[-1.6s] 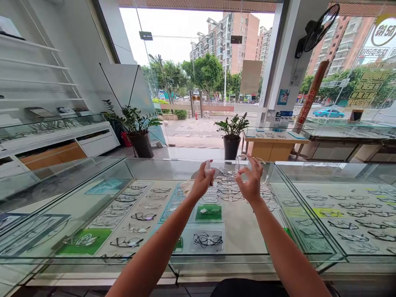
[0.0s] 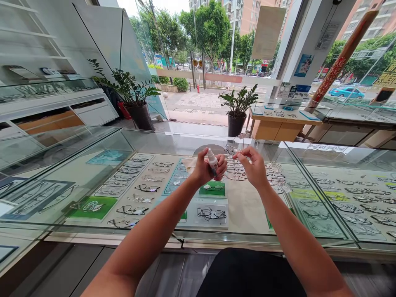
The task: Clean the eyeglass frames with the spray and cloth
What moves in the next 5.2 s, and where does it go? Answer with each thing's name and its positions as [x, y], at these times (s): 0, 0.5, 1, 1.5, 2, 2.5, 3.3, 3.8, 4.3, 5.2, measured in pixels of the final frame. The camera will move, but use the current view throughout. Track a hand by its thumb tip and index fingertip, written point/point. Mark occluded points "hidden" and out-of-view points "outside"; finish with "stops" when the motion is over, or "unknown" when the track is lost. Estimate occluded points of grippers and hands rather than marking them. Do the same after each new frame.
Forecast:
beige cleaning cloth: [190, 163] [190, 163] [190, 163] [190, 163] [190, 163] [190, 163] [190, 163] [203, 160] [203, 167] [208, 166]
small spray bottle: [213, 162] [214, 163] [215, 164] [215, 164] [220, 170] [175, 143] [171, 152] stops
thin metal-framed eyeglasses: [236, 151] [230, 152] [229, 155] [230, 153] [234, 149] stops
left hand: [210, 147]/[216, 167] [214, 149]/[216, 169] [217, 151]/[218, 168] [218, 149]/[218, 168] [228, 162]/[221, 177] [181, 144]/[179, 143] [198, 150]/[189, 144] [199, 151]/[198, 146] [204, 156]/[200, 150] [209, 166]/[207, 160]
right hand: [238, 154]/[240, 159] [232, 160]/[230, 163] [227, 164]/[225, 167] [230, 162]/[228, 164] [237, 156]/[234, 157] stops

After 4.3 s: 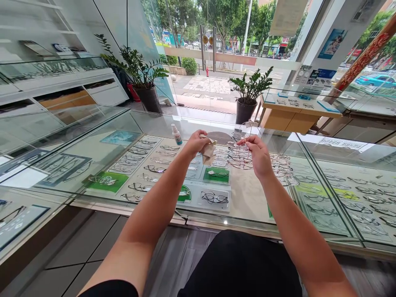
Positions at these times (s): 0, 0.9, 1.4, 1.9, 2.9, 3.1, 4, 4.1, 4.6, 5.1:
beige cleaning cloth: [208, 151] [213, 151] [219, 154] [217, 142] [217, 151] [223, 149] [246, 143] [246, 144] [252, 146] [246, 147]
thin metal-framed eyeglasses: [243, 137] [242, 138] [242, 137] [242, 138] [242, 137] [242, 138] [238, 143] [236, 144] [233, 148] [232, 149]
left hand: [209, 142]/[206, 135] [214, 152]/[213, 147] [218, 151]/[218, 152] [206, 132]/[209, 133] [211, 132]/[207, 139] [212, 128]/[208, 136] [222, 131]/[220, 133] [225, 135]/[222, 134] [229, 137]/[222, 138] [230, 140]/[229, 139]
right hand: [247, 142]/[245, 143] [245, 143]/[244, 144] [245, 143]/[243, 144] [244, 144]/[243, 145] [243, 144]/[242, 145] [242, 145]/[241, 147] [236, 146]/[236, 150] [235, 147]/[235, 151] [230, 151]/[232, 155] [227, 154]/[230, 157]

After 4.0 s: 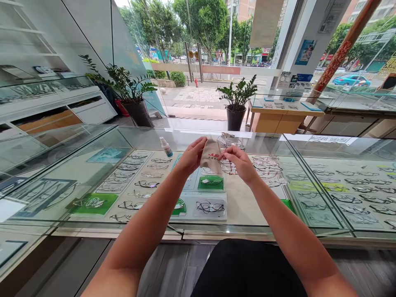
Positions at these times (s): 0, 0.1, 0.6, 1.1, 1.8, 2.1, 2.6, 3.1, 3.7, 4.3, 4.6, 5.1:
beige cleaning cloth: [210, 155] [212, 156] [214, 158] [214, 158] [211, 159] [213, 159] [214, 161] [214, 160] [214, 160] stops
thin metal-framed eyeglasses: [225, 150] [223, 151] [221, 155] [221, 157] [220, 157] [220, 159] [222, 159] stops
left hand: [208, 140]/[208, 142] [212, 144]/[210, 143] [215, 145]/[210, 147] [217, 148]/[217, 147] [213, 144]/[215, 148] [216, 148]/[215, 154] [218, 154]/[219, 152] [220, 157]/[221, 150] [220, 157]/[221, 152] [219, 153]/[221, 152] [215, 148]/[218, 150] [216, 148]/[219, 153]
right hand: [223, 153]/[224, 157] [222, 154]/[223, 158] [218, 158]/[220, 162] [216, 162]/[219, 164] [218, 156]/[216, 162] [214, 163]/[215, 162] [217, 165]/[216, 163] stops

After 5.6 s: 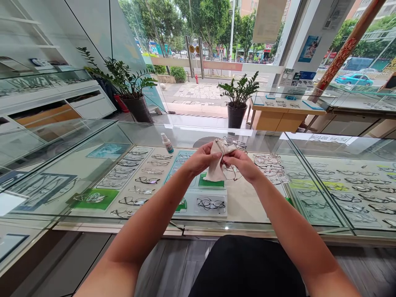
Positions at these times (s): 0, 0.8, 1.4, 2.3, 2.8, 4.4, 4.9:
beige cleaning cloth: [217, 159] [217, 160] [218, 157] [215, 161] [215, 160] [216, 156] [224, 166]
thin metal-framed eyeglasses: [226, 159] [225, 160] [226, 159] [224, 160] [227, 156] [235, 144] [232, 143]
left hand: [222, 154]/[223, 150] [220, 149]/[222, 155] [222, 157]/[224, 152] [221, 149]/[222, 153] [221, 154]/[224, 151] [215, 139]/[217, 145] [223, 151]/[227, 160]
right hand: [222, 159]/[222, 159] [218, 163]/[218, 164] [222, 159]/[220, 161] [219, 163]/[220, 164] [224, 158]/[223, 160] [237, 143]/[238, 150] [233, 144]/[233, 148]

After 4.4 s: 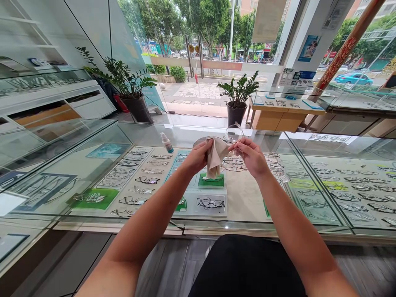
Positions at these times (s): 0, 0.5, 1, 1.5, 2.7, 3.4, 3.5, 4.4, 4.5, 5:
beige cleaning cloth: [215, 156] [224, 165] [223, 166] stops
left hand: [215, 138]/[217, 145] [223, 151]/[226, 160] [225, 150]/[227, 158] [227, 154]/[226, 160] [228, 159]/[230, 158] [227, 159]/[230, 159] [225, 153]/[228, 159] [226, 153]/[226, 161] [226, 153]/[227, 160] [227, 157]/[229, 158]
right hand: [236, 143]/[238, 149] [232, 144]/[233, 148] [228, 147]/[229, 149] [225, 149]/[225, 152] [227, 147]/[228, 150] stops

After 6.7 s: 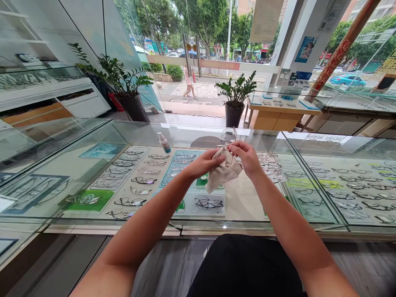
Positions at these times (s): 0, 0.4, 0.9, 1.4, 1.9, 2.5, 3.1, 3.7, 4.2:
beige cleaning cloth: [223, 169] [222, 170] [220, 171] [222, 171] [223, 171] [219, 169] [205, 156] hidden hidden
thin metal-framed eyeglasses: [229, 144] [229, 144] [229, 144] [230, 144] [229, 144] [230, 144] [237, 141] [233, 143] [227, 149]
left hand: [227, 157]/[229, 160] [225, 153]/[225, 160] [228, 164]/[228, 163] [229, 170]/[229, 165] [227, 159]/[229, 162] [226, 152]/[225, 161] [206, 135]/[203, 141] unknown
right hand: [228, 146]/[229, 150] [227, 149]/[228, 152] [227, 150]/[228, 154] [229, 149]/[231, 155] [230, 147]/[231, 151] [226, 150]/[227, 152] [242, 138]/[241, 140] [237, 144]/[237, 148] [228, 152]/[229, 157]

